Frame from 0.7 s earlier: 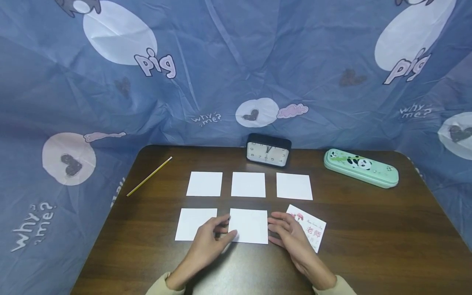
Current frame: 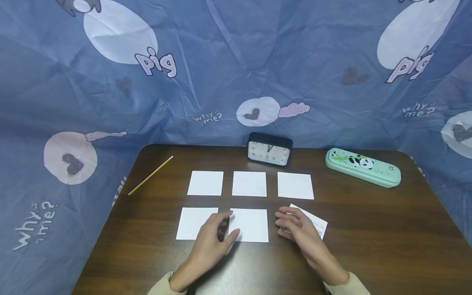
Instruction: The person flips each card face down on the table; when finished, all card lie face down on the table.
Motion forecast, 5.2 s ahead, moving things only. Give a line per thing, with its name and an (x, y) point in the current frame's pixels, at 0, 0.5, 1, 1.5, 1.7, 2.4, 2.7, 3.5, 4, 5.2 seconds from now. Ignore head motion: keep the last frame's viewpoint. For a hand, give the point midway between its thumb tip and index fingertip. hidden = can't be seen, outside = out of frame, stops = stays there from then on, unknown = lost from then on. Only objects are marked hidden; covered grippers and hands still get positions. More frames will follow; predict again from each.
left hand: (234, 218) (262, 218) (287, 216) (291, 218) (292, 218) (292, 221) (298, 221) (304, 219) (291, 215) (282, 222)
right hand: (276, 210) (305, 215) (324, 224) (325, 228) (324, 228) (329, 225) (322, 221) (307, 220) (312, 217) (317, 218)

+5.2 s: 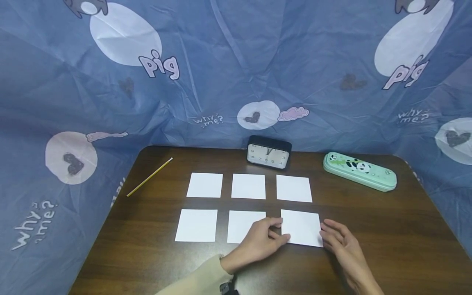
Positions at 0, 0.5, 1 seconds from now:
left hand: (282, 224) (279, 225) (265, 231)

